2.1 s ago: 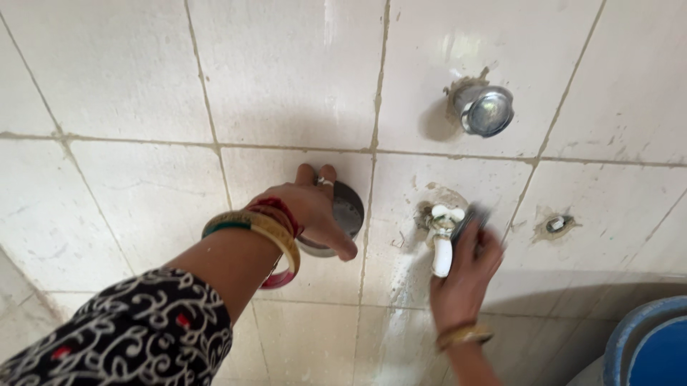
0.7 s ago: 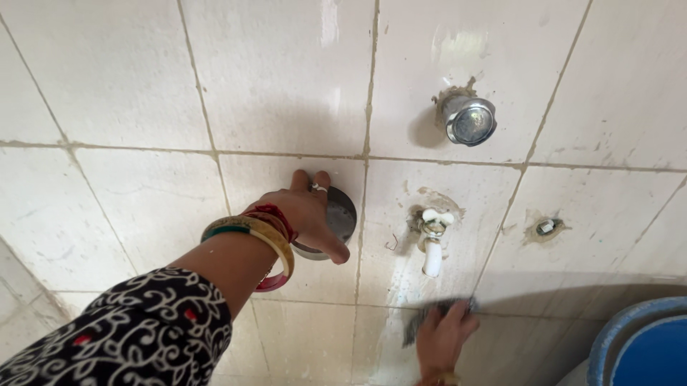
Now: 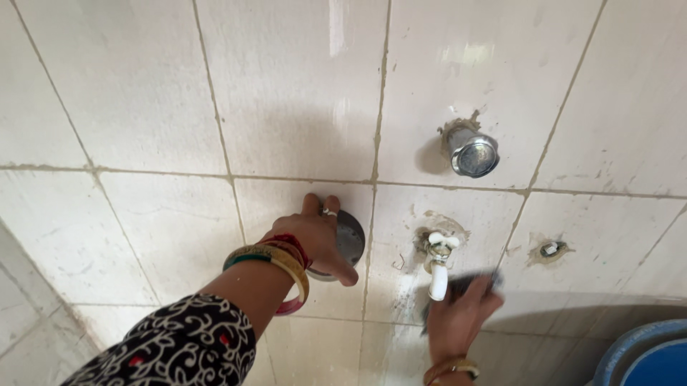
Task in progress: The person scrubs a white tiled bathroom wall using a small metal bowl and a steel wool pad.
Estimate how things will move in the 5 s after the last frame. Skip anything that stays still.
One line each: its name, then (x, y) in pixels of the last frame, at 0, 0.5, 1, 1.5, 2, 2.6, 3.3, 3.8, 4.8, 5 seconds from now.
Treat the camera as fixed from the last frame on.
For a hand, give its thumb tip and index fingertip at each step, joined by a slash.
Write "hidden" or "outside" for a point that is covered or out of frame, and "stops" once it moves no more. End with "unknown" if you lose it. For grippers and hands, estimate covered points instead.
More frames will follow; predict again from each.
small metal bowl: (334, 244) (335, 243) (335, 247) (338, 274) (347, 264) (355, 247) (358, 250) (358, 254) (352, 258) (353, 258)
steel wool pad: (462, 293) (456, 298) (400, 309) (375, 308) (369, 302) (361, 295) (386, 308) (387, 332) (396, 238) (390, 314)
left hand: (344, 288)/(327, 200) (343, 289)/(328, 198) (342, 288)/(331, 202) (339, 320)/(334, 241) (348, 306)/(346, 234) (367, 286)/(371, 223) (369, 291)/(370, 225) (369, 289)/(368, 223) stops
right hand: (446, 290)/(483, 273) (442, 297)/(476, 275) (388, 323)/(394, 294) (378, 330)/(366, 297) (365, 307)/(365, 281) (373, 308)/(368, 283) (382, 314)/(381, 288) (386, 322)/(391, 296) (373, 293)/(391, 249) (369, 353)/(385, 303)

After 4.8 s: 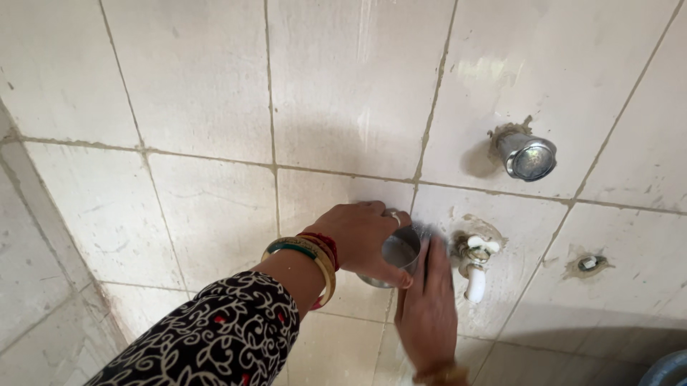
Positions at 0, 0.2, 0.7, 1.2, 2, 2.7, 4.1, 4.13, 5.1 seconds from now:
steel wool pad: (430, 240) (415, 318) (413, 298) (431, 243) (407, 318) (409, 310) (406, 319) (396, 314) (397, 301)
right hand: (403, 293)/(426, 250) (392, 356)/(411, 306) (390, 339)/(406, 286) (393, 297)/(408, 258) (389, 352)/(397, 303) (384, 343)/(406, 295) (413, 336)/(391, 307) (413, 328)/(394, 302) (411, 323)/(384, 295)

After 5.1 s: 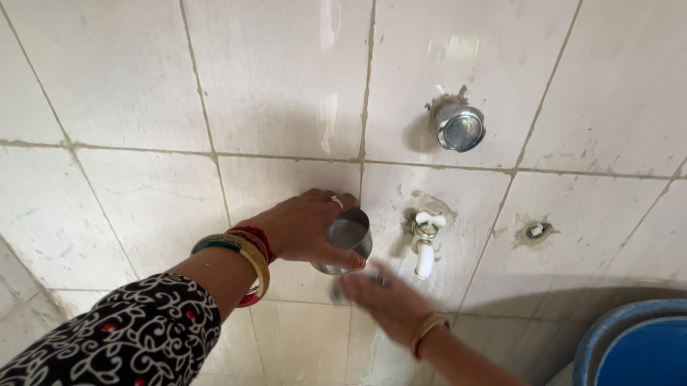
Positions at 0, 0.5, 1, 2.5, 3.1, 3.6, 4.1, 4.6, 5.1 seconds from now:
steel wool pad: (354, 285) (371, 257) hidden hidden hidden hidden (342, 283) (358, 266) (373, 251)
right hand: (369, 306)/(341, 281) (376, 283)/(354, 269) (384, 291)/(365, 266) (370, 295)/(358, 262) (371, 284)/(359, 258) (367, 296)/(355, 258) (366, 306)/(353, 269) (371, 294)/(358, 264) (374, 286)/(365, 260)

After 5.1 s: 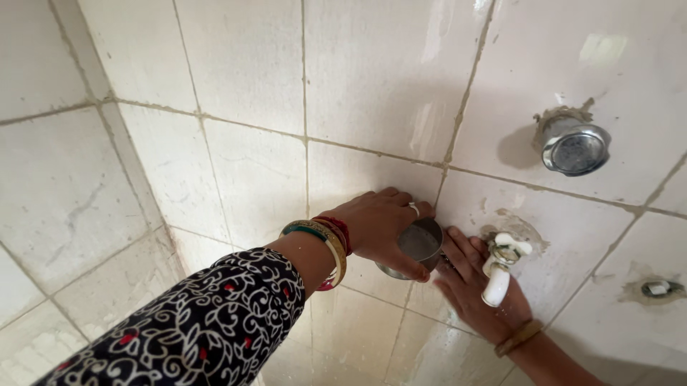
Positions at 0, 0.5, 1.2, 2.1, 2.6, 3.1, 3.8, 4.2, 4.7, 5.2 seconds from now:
small metal bowl: (413, 247) (414, 245) (380, 251) (363, 294) (377, 292) (369, 293) (363, 291) stops
steel wool pad: (444, 257) (435, 247) (419, 231) (396, 244) hidden hidden (385, 248) hidden hidden hidden
left hand: (420, 280)/(426, 214) (425, 280)/(427, 212) (396, 286)/(386, 216) (385, 333)/(354, 259) (404, 326)/(361, 264) (397, 327)/(351, 266) (390, 328)/(343, 263) stops
right hand: (438, 293)/(434, 264) (428, 296)/(423, 267) (429, 281)/(418, 243) (414, 284)/(400, 245) (408, 296)/(385, 263) (403, 317)/(379, 290) (422, 271)/(387, 249) (408, 304)/(376, 287) (407, 304)/(375, 287) (410, 301)/(377, 282)

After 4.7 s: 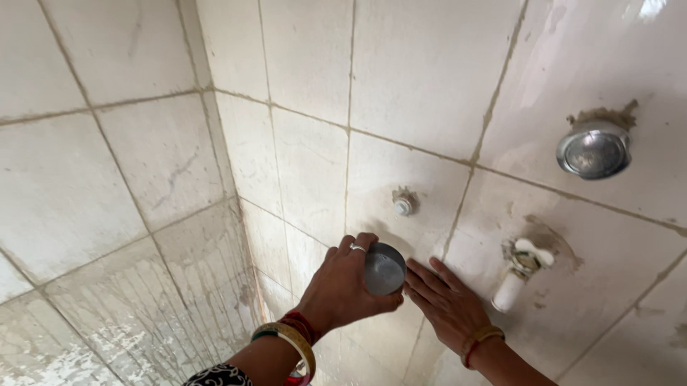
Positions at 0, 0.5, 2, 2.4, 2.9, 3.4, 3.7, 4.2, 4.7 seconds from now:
right hand: (429, 304)/(400, 280) (433, 301)/(403, 276) (426, 285)/(408, 252) (437, 264)/(428, 229) (432, 257)/(430, 218) (427, 261)/(430, 220) (416, 299)/(407, 262) (412, 295)/(406, 251) (413, 300)/(409, 264)

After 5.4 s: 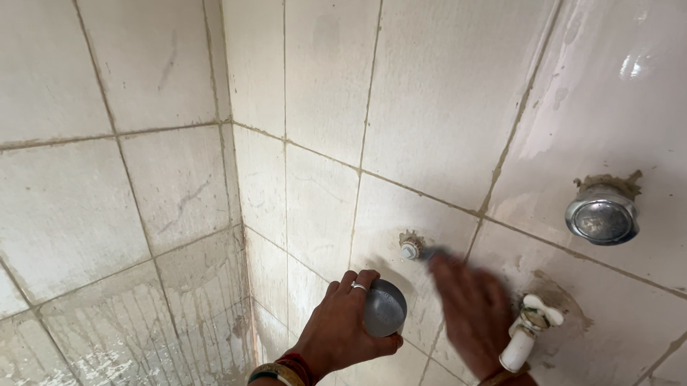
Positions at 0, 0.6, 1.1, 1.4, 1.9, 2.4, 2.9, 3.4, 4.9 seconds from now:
small metal bowl: (381, 309) (375, 305) (376, 300) (376, 299) (384, 291) (387, 286) (387, 283) (387, 283) (387, 275)
steel wool pad: (436, 257) (441, 245) (430, 254) (431, 255) (432, 256) (433, 256) (437, 249) (454, 242) hidden
left hand: (397, 345)/(369, 276) (391, 341)/(365, 273) (393, 338)/(364, 270) (392, 335)/(364, 268) (400, 328)/(372, 260) (402, 321)/(375, 256) (401, 319)/(372, 256) (400, 321)/(374, 253) (401, 309)/(375, 242)
right hand: (454, 299)/(433, 267) (457, 299)/(438, 260) (441, 303)/(429, 266) (409, 334)/(406, 304) (429, 319)/(419, 289) (432, 305)/(428, 276) (434, 292)/(437, 267) (435, 303)/(434, 273) (418, 332)/(412, 311)

